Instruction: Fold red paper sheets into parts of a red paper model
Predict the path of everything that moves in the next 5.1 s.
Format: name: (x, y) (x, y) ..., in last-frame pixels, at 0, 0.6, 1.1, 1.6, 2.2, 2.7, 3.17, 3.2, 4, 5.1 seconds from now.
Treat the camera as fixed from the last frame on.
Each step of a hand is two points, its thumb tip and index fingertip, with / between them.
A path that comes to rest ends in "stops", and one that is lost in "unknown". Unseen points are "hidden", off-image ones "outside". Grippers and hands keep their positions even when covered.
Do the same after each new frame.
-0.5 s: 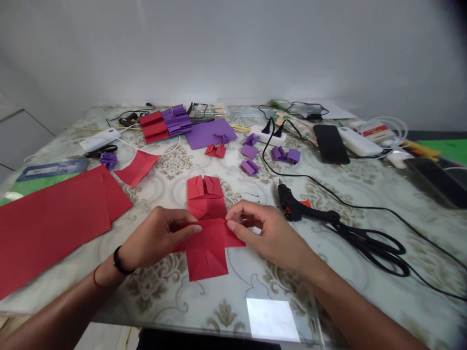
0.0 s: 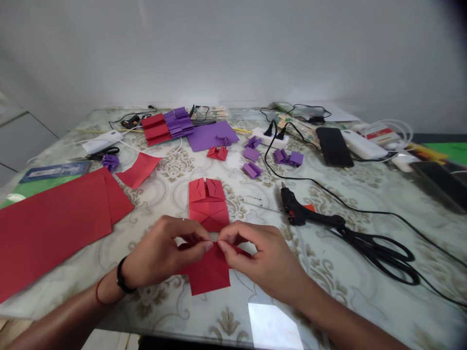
partly folded red paper sheet: (209, 261) (214, 253) (218, 258) (217, 239) (206, 222) (208, 232) (212, 234) (212, 235) (211, 227) (216, 235)
left hand: (209, 241)/(211, 249) (205, 234)/(206, 239) (202, 235)/(203, 240) (208, 233)/(203, 232) (199, 224)/(193, 220) (201, 224)/(195, 230) (204, 225)/(193, 233) (206, 228)/(195, 230) (197, 221)/(194, 221) (193, 218)/(198, 204)
right hand: (224, 241)/(222, 249) (225, 236)/(222, 244) (222, 235)/(218, 242) (222, 225)/(219, 225) (218, 249)/(217, 227) (226, 252)/(211, 207) (228, 234)/(215, 215) (228, 233)/(215, 217) (216, 239)/(213, 227) (231, 216)/(224, 199)

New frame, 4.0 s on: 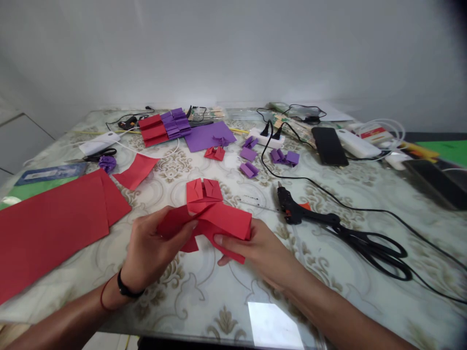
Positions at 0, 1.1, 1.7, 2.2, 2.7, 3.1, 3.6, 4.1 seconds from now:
partly folded red paper sheet: (208, 227) (212, 235) (211, 241) (214, 235) (224, 241) (210, 244) (214, 238) (212, 245)
left hand: (193, 222)/(191, 222) (190, 219)/(194, 205) (192, 224)/(192, 214) (187, 225)/(189, 218) (198, 237)/(203, 227) (192, 227)/(197, 219) (204, 229)/(201, 217) (201, 227)/(194, 238)
right hand: (212, 240)/(210, 227) (228, 216)/(220, 200) (230, 226)/(223, 210) (225, 228)/(222, 204) (233, 226)/(230, 201) (236, 224)/(224, 221) (224, 222)/(222, 212) (222, 223)/(222, 229)

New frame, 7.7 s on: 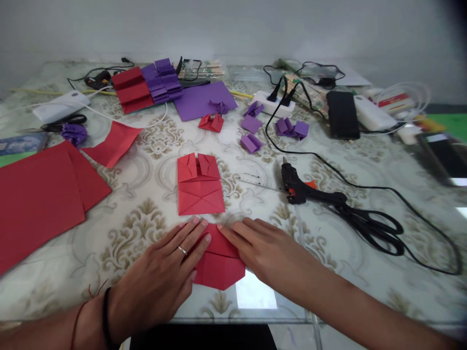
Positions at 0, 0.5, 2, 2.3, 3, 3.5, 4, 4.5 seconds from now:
partly folded red paper sheet: (215, 256) (218, 254) (217, 277) (217, 277) (211, 269) stops
left hand: (193, 267)/(212, 238) (206, 262)/(229, 243) (218, 298)/(222, 260) (220, 284)/(239, 260) (218, 285)/(236, 249) (218, 285)/(235, 247) stops
right hand: (239, 243)/(219, 226) (247, 248)/(229, 231) (251, 271)/(237, 244) (254, 294)/(242, 284) (243, 278)/(233, 252) (244, 276)/(235, 250) (251, 277)/(235, 250) (251, 269)/(233, 242)

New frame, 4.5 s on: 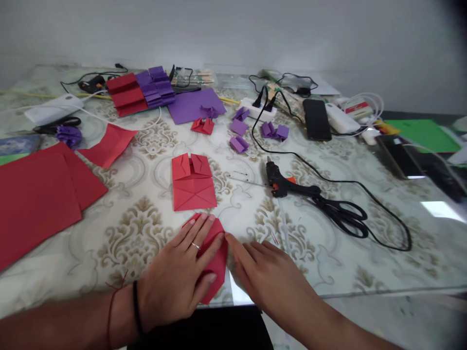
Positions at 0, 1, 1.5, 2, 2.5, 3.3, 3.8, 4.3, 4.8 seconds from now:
partly folded red paper sheet: (204, 258) (211, 260) (208, 258) (206, 256) (202, 255) (197, 256) (197, 257) (197, 256) (196, 277)
left hand: (212, 274)/(225, 237) (205, 266)/(215, 233) (204, 260)/(209, 233) (202, 262)/(219, 240) (205, 263)/(216, 250) (185, 270)/(214, 260) (190, 278)/(217, 265) (194, 277)/(216, 254) (189, 257)/(205, 219)
right hand: (241, 257)/(225, 234) (228, 242)/(213, 230) (252, 260)/(238, 254) (231, 252)/(218, 237) (236, 285)/(217, 268) (228, 298)/(214, 286) (241, 293)/(224, 279) (241, 297)/(222, 277) (219, 265)/(216, 241)

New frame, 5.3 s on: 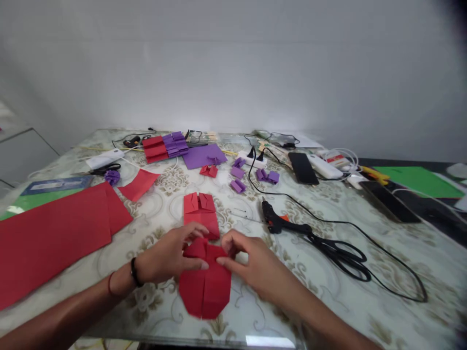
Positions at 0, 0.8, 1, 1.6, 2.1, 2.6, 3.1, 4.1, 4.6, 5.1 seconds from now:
partly folded red paper sheet: (205, 277) (202, 261) (203, 263) (209, 269) (207, 259) (207, 250) (206, 242) (206, 263) (214, 271) (219, 262)
left hand: (205, 265)/(208, 245) (205, 238)/(201, 252) (206, 239)/(201, 254) (208, 247)/(203, 263) (203, 241)/(189, 258) unknown
right hand: (220, 259)/(223, 256) (214, 232)/(220, 251) (215, 232)/(223, 253) (214, 235)/(212, 244) (212, 234)/(217, 250) (212, 235)/(234, 250) (215, 231)/(231, 248) (214, 250)/(214, 254) (210, 241)/(212, 226) (224, 241)/(212, 245)

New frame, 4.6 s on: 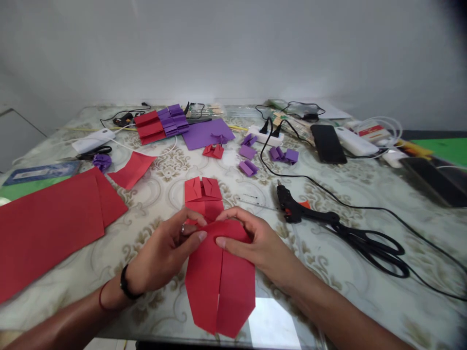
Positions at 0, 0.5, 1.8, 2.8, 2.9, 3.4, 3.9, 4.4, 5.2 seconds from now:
partly folded red paper sheet: (220, 275) (227, 267) (217, 253) (208, 261) (208, 260) (207, 264) (209, 274) (218, 252) (207, 250)
left hand: (207, 231)/(203, 231) (200, 237)/(203, 247) (209, 238)/(203, 238) (209, 245)/(212, 233) (210, 243)/(214, 233) (210, 240)/(212, 244) (211, 244)/(209, 254) (210, 249)/(204, 233) (208, 235)/(203, 233)
right hand: (214, 238)/(217, 218) (232, 238)/(217, 244) (220, 227)/(217, 227) (216, 238)/(211, 228) (216, 237)/(211, 225) (213, 238)/(215, 245) (216, 239)/(220, 256) (217, 235)/(219, 230) (218, 232)/(215, 230)

